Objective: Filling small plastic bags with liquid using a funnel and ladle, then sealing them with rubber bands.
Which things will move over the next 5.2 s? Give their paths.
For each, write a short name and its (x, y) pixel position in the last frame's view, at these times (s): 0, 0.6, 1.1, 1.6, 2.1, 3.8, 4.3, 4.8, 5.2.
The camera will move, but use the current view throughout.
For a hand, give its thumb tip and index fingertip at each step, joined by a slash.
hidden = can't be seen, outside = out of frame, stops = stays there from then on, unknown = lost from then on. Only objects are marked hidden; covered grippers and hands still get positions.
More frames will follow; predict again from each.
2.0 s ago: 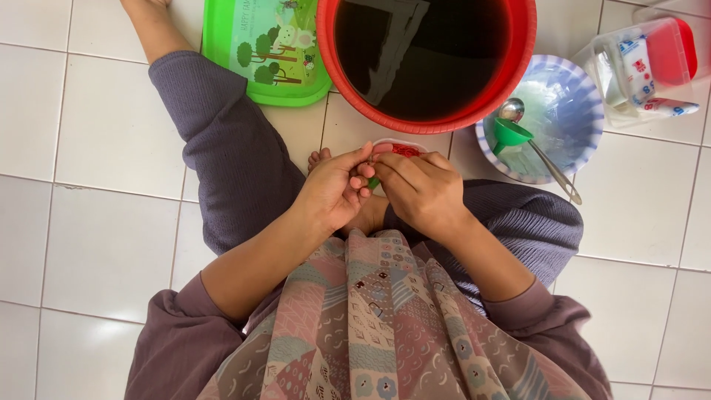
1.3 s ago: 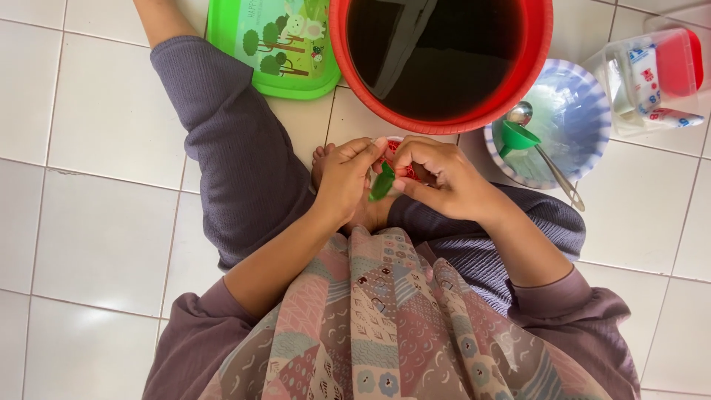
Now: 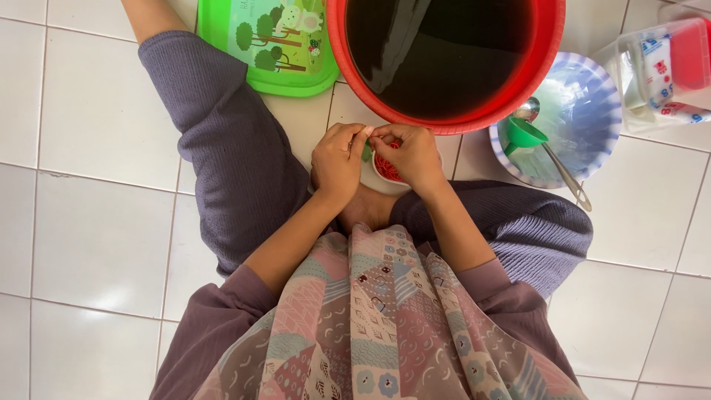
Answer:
narrow plastic bag of green liquid: (367, 151) (371, 145) (373, 144) (375, 143) (378, 141) outside outside outside (187, 8)
left hand: (371, 127)/(368, 132) (362, 127)/(356, 120) (373, 139)/(370, 140) (369, 144)/(368, 145) (371, 141)/(371, 139) outside outside outside outside
right hand: (372, 142)/(369, 134) (375, 137)/(374, 135) (378, 144)/(380, 142) (377, 146)/(379, 144) (380, 141)/(382, 139) (412, 172)/(407, 167) (408, 161)/(405, 155) (400, 165)/(399, 156) (398, 191)/(399, 181)

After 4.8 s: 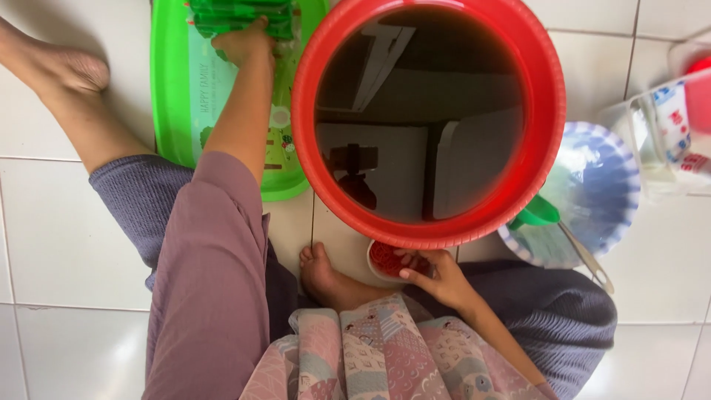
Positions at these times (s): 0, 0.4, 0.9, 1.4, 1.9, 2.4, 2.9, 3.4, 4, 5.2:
narrow plastic bag of green liquid: (242, 24) (108, 284) stops
narrow clear plastic bag: hidden hidden hidden hidden hidden hidden hidden (479, 182) (509, 203) (500, 323)
small metal ladle: (574, 241) (574, 241) (541, 202) (533, 210) outside stops
bunch of empty clear plastic bags: (560, 222) (560, 222) (560, 222) (560, 222) (521, 223) (508, 223) (498, 201) (495, 233) (509, 244) (505, 224)
left hand: (263, 17)/(232, 32) (200, 100)/(200, 93) (312, 302)/(311, 293) (387, 309)/(388, 296) (394, 300)/(393, 285) (456, 277)/(459, 260) (452, 275)/(454, 253) (452, 259)/(449, 236) (471, 219)/(470, 208) (478, 310)/(486, 306)
right hand: (399, 271)/(396, 255) (400, 308)/(399, 291) (540, 209)/(539, 205) (512, 200)/(510, 201) (503, 230)/(500, 228) (524, 211)/(527, 195) (464, 198)/(464, 186) (502, 193)/(502, 190) (544, 200)/(555, 200) (458, 210)/(458, 202)

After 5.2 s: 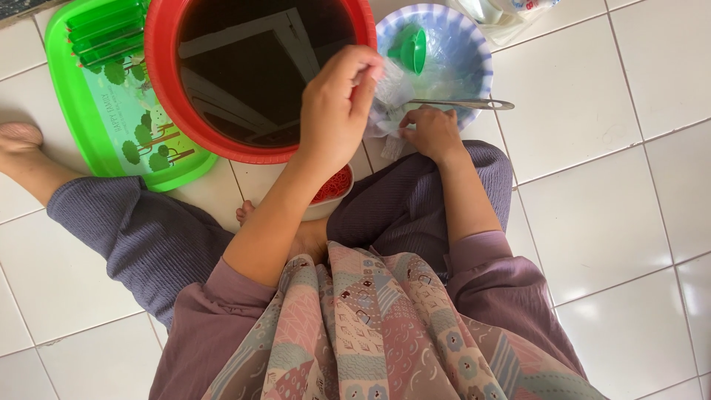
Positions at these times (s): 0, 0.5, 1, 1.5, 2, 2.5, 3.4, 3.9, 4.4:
narrow clear plastic bag: (390, 83) (289, 140) (330, 154) (350, 149) (342, 157) (344, 162) hidden hidden (349, 166)
green plastic funnel: (410, 49) (410, 49) (476, 90) (355, 120) (268, 143) (277, 144) (362, 144) (329, 125) (339, 127)
small metal ladle: (450, 102) (450, 102) (450, 102) (450, 102) (450, 102) (450, 102) (450, 102) (508, 151) (502, 128)
bunch of empty clear plastic bags: (428, 106) (426, 97) (476, 127) stops
left hand: (372, 69)/(379, 71) (266, 131)/(257, 116) (343, 158)/(320, 134) (360, 151)/(344, 125) (364, 158)/(348, 132) (365, 162)/(355, 137) (350, 162)/(344, 154) (323, 149)/(317, 142) (327, 148)/(320, 135)
right hand: (404, 129)/(405, 127) (435, 96)/(442, 94) (479, 99)/(485, 99) (428, 145)/(435, 145) (391, 166)/(393, 167) (381, 171)/(382, 173) (356, 176)/(361, 170) (527, 163)/(548, 158) (533, 120)/(532, 112)

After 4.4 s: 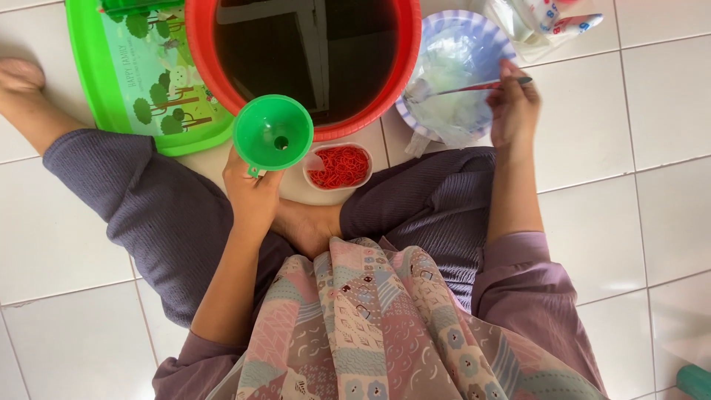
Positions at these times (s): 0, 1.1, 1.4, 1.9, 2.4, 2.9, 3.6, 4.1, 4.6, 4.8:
narrow clear plastic bag: (312, 162) hidden hidden hidden (300, 96) (286, 72) (272, 85) (272, 95) (278, 100) (280, 98)
green plastic funnel: (273, 132) (262, 129) (271, 123) (295, 88) (290, 16) outside (257, 7) (255, 17) (267, 32) (267, 27)
small metal ladle: (472, 88) (358, 101) (377, 94) (407, 34) (376, 37) (327, 84) (361, 78) (377, 84) outside outside
left hand: (285, 148)/(275, 136) (271, 143)/(269, 143) (277, 141)/(274, 142) (301, 119)/(293, 112) (299, 58)/(295, 53) (280, 32)/(277, 29) (263, 41)/(258, 36) (262, 55)/(258, 51) (275, 70)/(267, 64) (276, 64)/(270, 59)
right hand: (502, 73)/(501, 64) (391, 102)/(377, 106) (428, 83)/(409, 89) (490, 5)/(462, 25) (469, 44)/(443, 38) (370, 176)/(369, 164) (385, 94)/(373, 92) (425, 73)/(409, 80) outside outside

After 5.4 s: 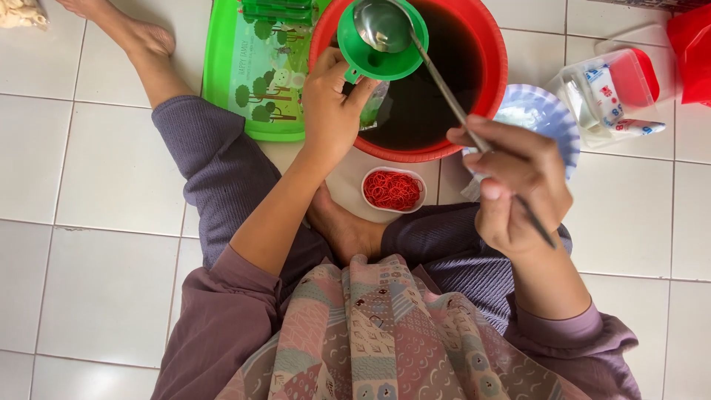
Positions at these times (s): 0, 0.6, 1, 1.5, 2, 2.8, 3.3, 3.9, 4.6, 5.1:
narrow clear plastic bag: (372, 107) (363, 105) (363, 109) (363, 107) (365, 111) (379, 92) (370, 94) (364, 92) (363, 95) (369, 96)
green plastic funnel: (383, 40) (371, 41) (371, 44) (372, 43) (378, 43) (392, 19) (382, 18) (372, 29) (373, 28) (386, 23)
small metal ladle: (451, 100) (507, 98) (433, 132) (450, 138) (548, 47) (520, 55) (429, 115) (447, 119) (481, 116) (499, 96)
left hand: (378, 72)/(374, 69) (366, 71)/(365, 66) (366, 75)/(364, 70) (367, 73)/(364, 72) (374, 75)/(369, 67) (389, 52)/(383, 51) (382, 48)/(374, 48) (370, 50)/(363, 51) (372, 53)/(366, 54) (382, 52)/(376, 51)
right hand: (499, 187)/(477, 162) (519, 160)/(505, 135) (445, 153)/(435, 147) (497, 136)/(475, 139) (668, 34)/(608, 41) (613, 64)/(579, 49) (437, 182)/(431, 157) (454, 139)/(445, 135) (536, 119)/(510, 120) outside/(658, 10)

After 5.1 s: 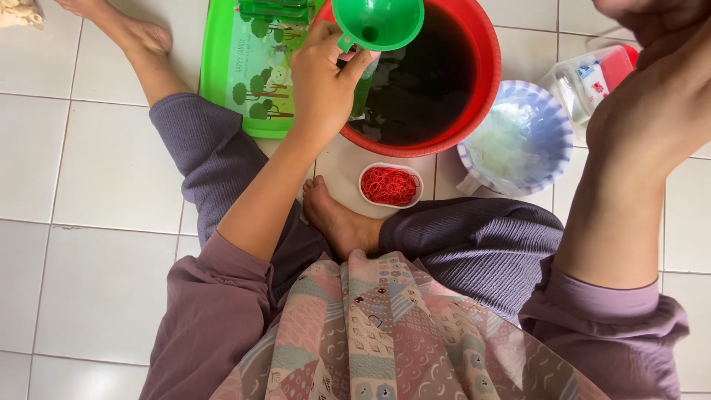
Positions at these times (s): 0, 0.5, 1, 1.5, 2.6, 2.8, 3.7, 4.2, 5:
narrow clear plastic bag: (362, 91) (366, 86) (361, 87) (316, 92) (363, 157) (372, 151) (371, 148) (383, 132) (387, 140)
green plastic funnel: (378, 17) (382, 16) (374, 18) (288, 42) (379, 110) (398, 99) (515, 128) stops
small metal ladle: (489, 81) (532, 10) (454, 81) (597, 99) (523, 173) stops
left hand: (374, 47)/(369, 46) (376, 42)/(371, 42) (371, 42)/(366, 40) (302, 57)/(290, 41) (368, 134)/(368, 147) (367, 130)/(373, 129) (379, 127)/(386, 122) (385, 107)/(386, 84) (396, 71)/(405, 87)
right hand: (710, 12)/outside outside/(564, 27) (465, 165)/(457, 127) (644, 137)/(616, 117) (364, 149)/(394, 81) (377, 132)/(422, 72) (383, 138)/(387, 123) (391, 103)/(400, 99) (391, 155)/(388, 148)

